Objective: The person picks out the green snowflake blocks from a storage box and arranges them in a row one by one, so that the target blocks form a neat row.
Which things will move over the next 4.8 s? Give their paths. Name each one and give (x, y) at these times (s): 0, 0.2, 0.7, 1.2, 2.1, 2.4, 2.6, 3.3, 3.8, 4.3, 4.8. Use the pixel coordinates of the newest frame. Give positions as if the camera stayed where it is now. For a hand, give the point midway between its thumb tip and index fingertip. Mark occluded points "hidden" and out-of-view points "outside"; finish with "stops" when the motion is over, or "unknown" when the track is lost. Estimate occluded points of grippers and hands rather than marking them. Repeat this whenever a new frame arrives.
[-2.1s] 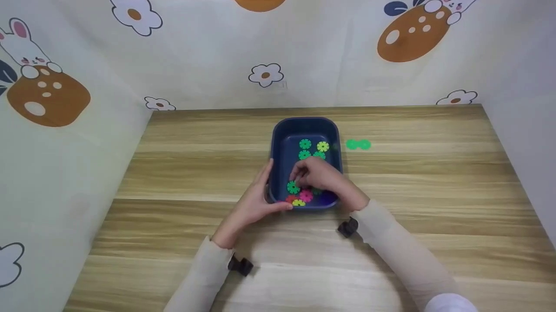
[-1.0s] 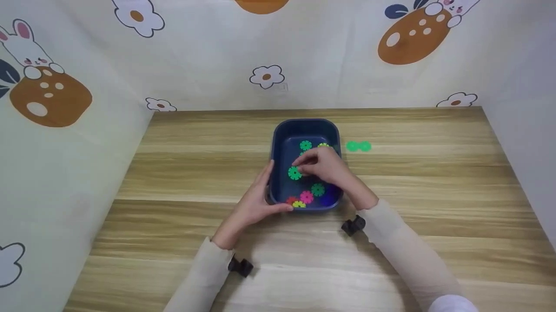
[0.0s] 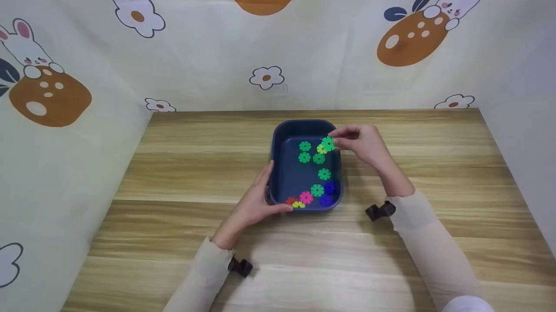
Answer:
green snowflake block: (328, 144) (337, 139) (358, 137) (371, 140) (378, 147) stops
right hand: (329, 141) (338, 136) (360, 135) (373, 139) (378, 145) (379, 146) (380, 146) (380, 136) (368, 129) (349, 127) (332, 132)

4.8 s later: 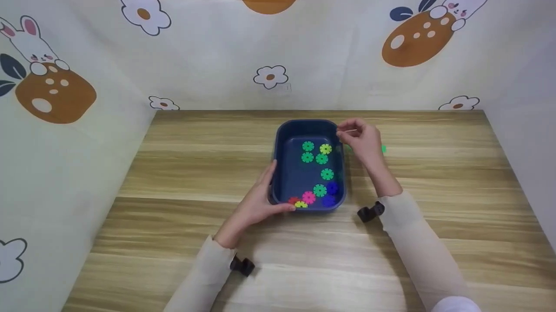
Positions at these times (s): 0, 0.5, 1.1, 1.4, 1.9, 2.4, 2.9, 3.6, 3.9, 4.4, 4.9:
green snowflake block: (308, 157) (308, 157) (306, 157) (302, 161) (304, 168) (300, 172) (296, 171) (296, 163) (302, 155) (321, 141) (349, 133)
right hand: (335, 132) (313, 139) (300, 153) (299, 161) (301, 170) (298, 171) (294, 169) (295, 160) (301, 153) (322, 139) (351, 131)

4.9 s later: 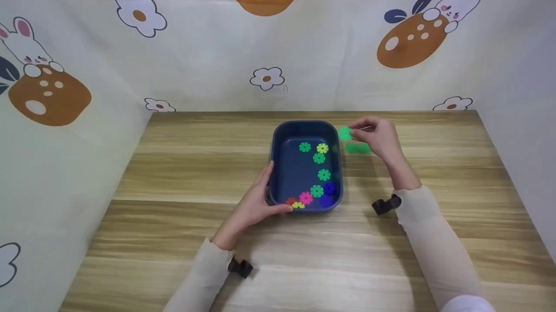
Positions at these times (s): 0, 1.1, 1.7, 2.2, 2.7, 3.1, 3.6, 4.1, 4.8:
green snowflake block: (345, 133) (387, 139) (388, 147) stops
right hand: (347, 132) (390, 138) (390, 146) (390, 148) (392, 145) (392, 141) (385, 137) (376, 132) (350, 129)

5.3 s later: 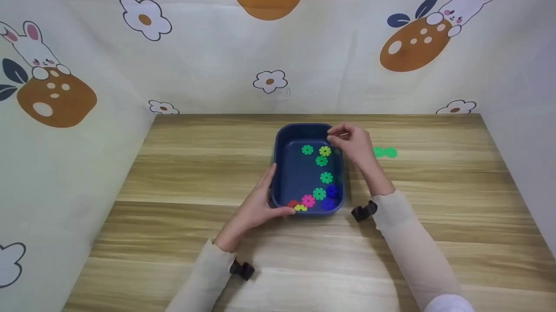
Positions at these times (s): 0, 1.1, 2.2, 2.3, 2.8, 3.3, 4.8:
green snowflake block: (308, 150) (301, 158) (297, 175) (296, 175) (294, 173) (295, 158) (351, 130)
right hand: (326, 137) (298, 158) (294, 172) (293, 171) (292, 170) (294, 156) (352, 128)

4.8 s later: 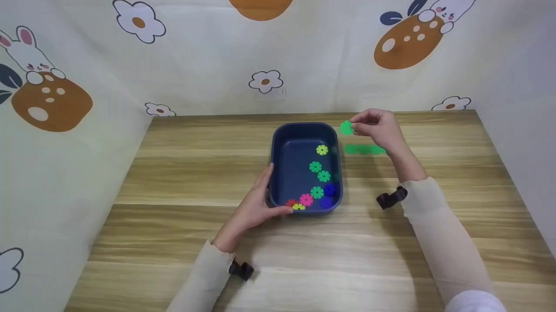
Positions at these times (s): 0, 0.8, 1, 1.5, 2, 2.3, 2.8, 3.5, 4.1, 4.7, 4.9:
green snowflake block: (347, 128) (381, 131) (387, 133) (398, 141) (401, 146) stops
right hand: (348, 126) (382, 131) (389, 133) (400, 140) (402, 145) (403, 147) (407, 146) (398, 137) (381, 131) (357, 128) (351, 129)

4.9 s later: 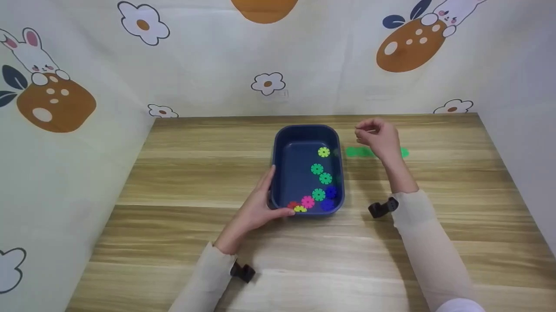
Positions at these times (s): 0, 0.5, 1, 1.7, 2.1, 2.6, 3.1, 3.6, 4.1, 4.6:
green snowflake block: (317, 169) (317, 169) (317, 169) (309, 173) (304, 177) (297, 183) (294, 181) (292, 174) (303, 158) (334, 142)
right hand: (353, 132) (336, 138) (315, 147) (297, 167) (299, 180) (295, 182) (293, 178) (292, 172) (304, 156) (336, 140)

